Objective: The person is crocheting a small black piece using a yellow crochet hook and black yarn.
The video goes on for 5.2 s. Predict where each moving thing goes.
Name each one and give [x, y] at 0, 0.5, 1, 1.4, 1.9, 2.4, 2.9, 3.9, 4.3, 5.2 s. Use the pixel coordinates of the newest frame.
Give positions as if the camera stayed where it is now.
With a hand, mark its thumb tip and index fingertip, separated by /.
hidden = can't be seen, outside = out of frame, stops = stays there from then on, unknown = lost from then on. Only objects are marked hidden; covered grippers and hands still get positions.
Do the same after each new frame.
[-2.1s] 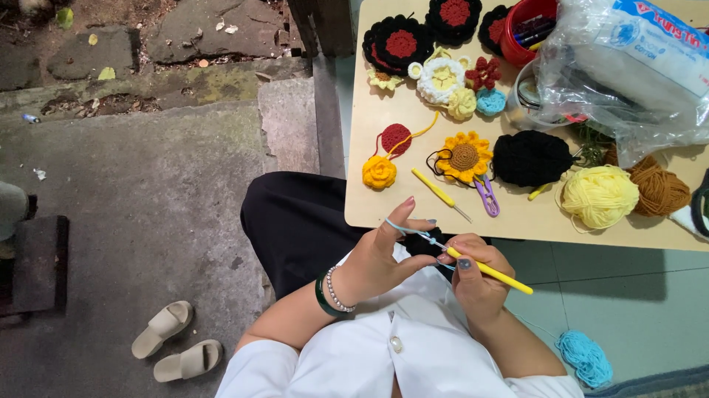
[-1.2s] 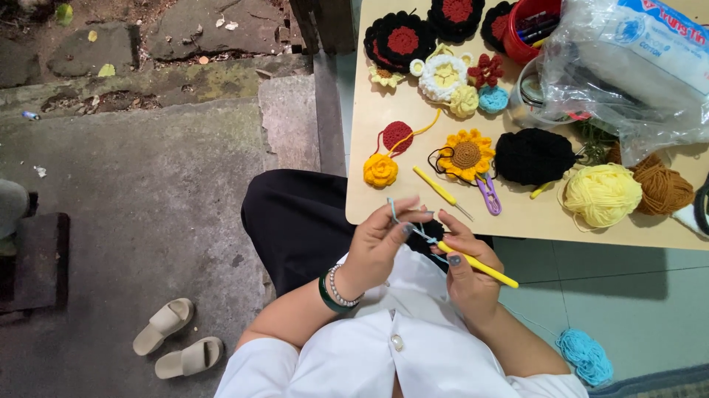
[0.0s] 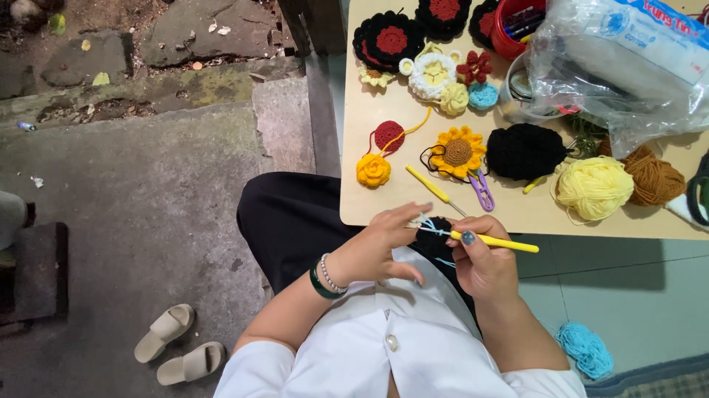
yellow crochet hook: [490, 241] [485, 245] [473, 250] [474, 253] [470, 251] [470, 251] [485, 264] [497, 269] [480, 268] [489, 257]
small black crochet piece: [432, 237] [432, 230] [420, 227] [420, 232] [415, 230] [417, 229] [417, 247] [418, 266] [414, 255] [421, 258]
light blue yarn strand: [428, 226] [420, 217] [414, 213] [412, 214] [409, 212] [412, 214] [415, 226] [420, 242] [418, 234] [416, 229]
left hand: [429, 287]/[424, 242] [439, 255]/[416, 196] [431, 243]/[417, 199] [431, 248]/[417, 200] [428, 242]/[414, 195] [426, 243]/[415, 196] [422, 255]/[428, 211] [412, 270]/[436, 236] [419, 258]/[431, 225] [423, 263]/[428, 211]
right hand: [466, 237]/[460, 230] [461, 234]/[457, 227] [459, 240]/[449, 226] [461, 245]/[450, 227] [451, 238]/[440, 223] [458, 244]/[448, 229] [464, 259]/[455, 247] [477, 270]/[462, 265] [454, 260]/[442, 256] [469, 249]/[460, 249]

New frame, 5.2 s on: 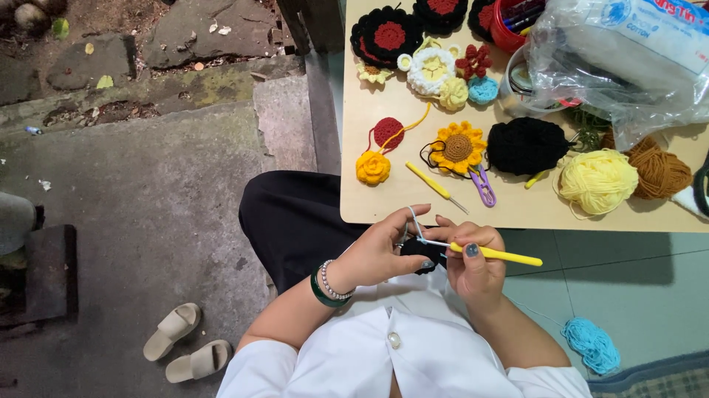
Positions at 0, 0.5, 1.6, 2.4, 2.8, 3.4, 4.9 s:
yellow crochet hook: [490, 253] [490, 255] [482, 242] [479, 256] [481, 261] [474, 262] [476, 243]
left hand: [424, 260]/[428, 208] [430, 266]/[427, 198] [422, 242]/[429, 215] [405, 230]/[410, 199] [408, 226]/[407, 200] [402, 216]/[415, 194] [395, 227]/[395, 173]
right hand: [469, 245]/[461, 245] [468, 249]/[459, 250] [467, 240]/[460, 241] [455, 254]/[446, 254] [454, 256]/[448, 255] [437, 253]/[442, 249] [450, 246]/[454, 242]

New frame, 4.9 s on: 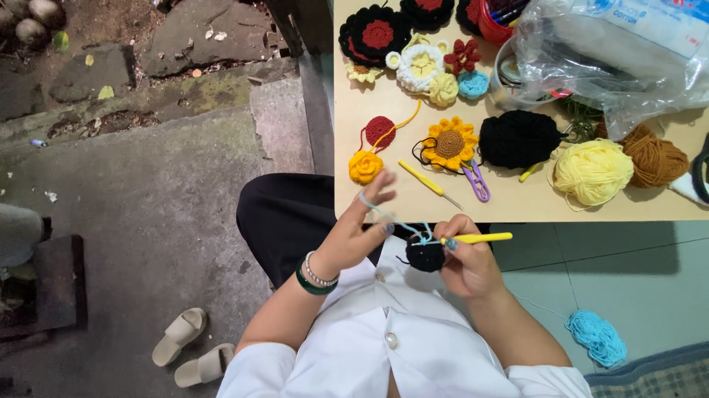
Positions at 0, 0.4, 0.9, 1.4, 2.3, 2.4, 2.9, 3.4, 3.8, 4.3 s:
yellow crochet hook: [472, 238] [461, 232] [464, 234] [468, 237] [460, 254] [461, 253] [463, 252] [464, 250] [459, 248] [466, 243]
small black crochet piece: [424, 254] [422, 262] [418, 254] [424, 250] [425, 247] [424, 245] [432, 241] [427, 243] [425, 231] [416, 226]
light blue yarn strand: [399, 223] [393, 250] [390, 235] [400, 228] [410, 217] [409, 217] [404, 215] [412, 224] [408, 210] [411, 202]
left hand: [388, 225]/[385, 171] [402, 239]/[421, 223] [401, 237]/[405, 224] [406, 231]/[408, 229] [407, 233]/[403, 203] [410, 233]/[402, 200] [419, 231]/[388, 191] [420, 251]/[417, 236] [415, 251]/[419, 201] [424, 245]/[415, 201]
right hand: [446, 242]/[450, 237] [437, 244]/[436, 236] [435, 237]/[440, 233] [441, 232]/[448, 223] [430, 238]/[436, 224] [435, 234]/[440, 223] [451, 234]/[442, 214] [437, 233]/[419, 210] [441, 228]/[432, 200] [447, 220]/[441, 213]

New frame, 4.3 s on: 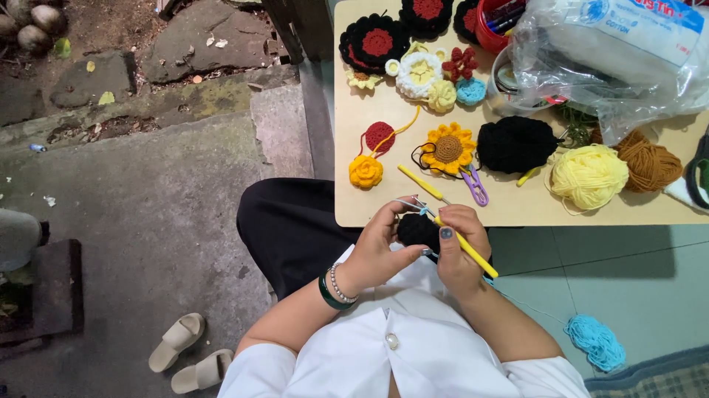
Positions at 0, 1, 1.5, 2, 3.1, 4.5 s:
yellow crochet hook: [466, 247] [469, 247] [473, 241] [480, 261] [484, 257] [477, 252]
light blue yarn strand: [412, 206] [405, 213] [408, 215] [409, 220] [410, 216] [399, 231]
left hand: [425, 248]/[416, 205] [420, 250]/[409, 193] [421, 255]/[413, 198] [421, 258]/[414, 198] [429, 256]/[404, 192] [428, 256]/[391, 201]
right hand: [447, 224]/[442, 217] [455, 235]/[442, 230] [458, 233]/[447, 229] [458, 250]/[448, 244] [464, 239]/[458, 238] [457, 240]/[448, 239]

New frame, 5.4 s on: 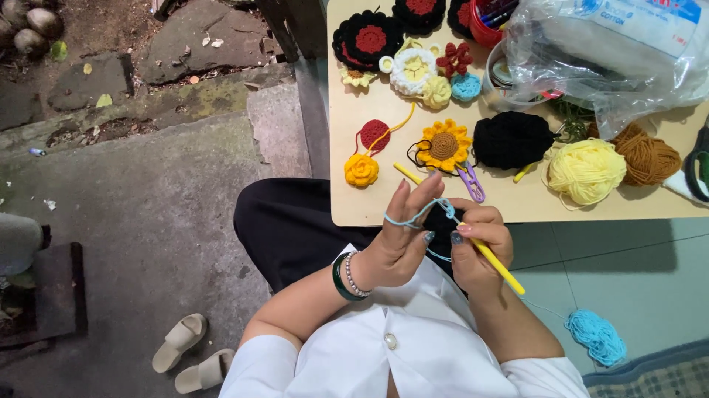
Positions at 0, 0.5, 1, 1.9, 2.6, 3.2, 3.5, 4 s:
yellow crochet hook: [487, 254] [503, 254] [492, 261] [472, 248] [474, 257] [475, 249] stops
small black crochet piece: [441, 222] [450, 219] [438, 230] [413, 223] [413, 230] stops
light blue yarn strand: [421, 213] [431, 202] [426, 207] [405, 203] stops
left hand: [430, 232]/[401, 179] [430, 250]/[436, 221] [418, 227]/[425, 214] [421, 230]/[405, 176] [423, 239]/[399, 176] stops
right hand: [454, 230]/[460, 232] [458, 229]/[466, 227] [452, 239]/[450, 240] [448, 232]/[442, 224] [442, 237]/[436, 231] [448, 232]/[442, 229] [444, 234]/[438, 231] [450, 231]/[447, 228]

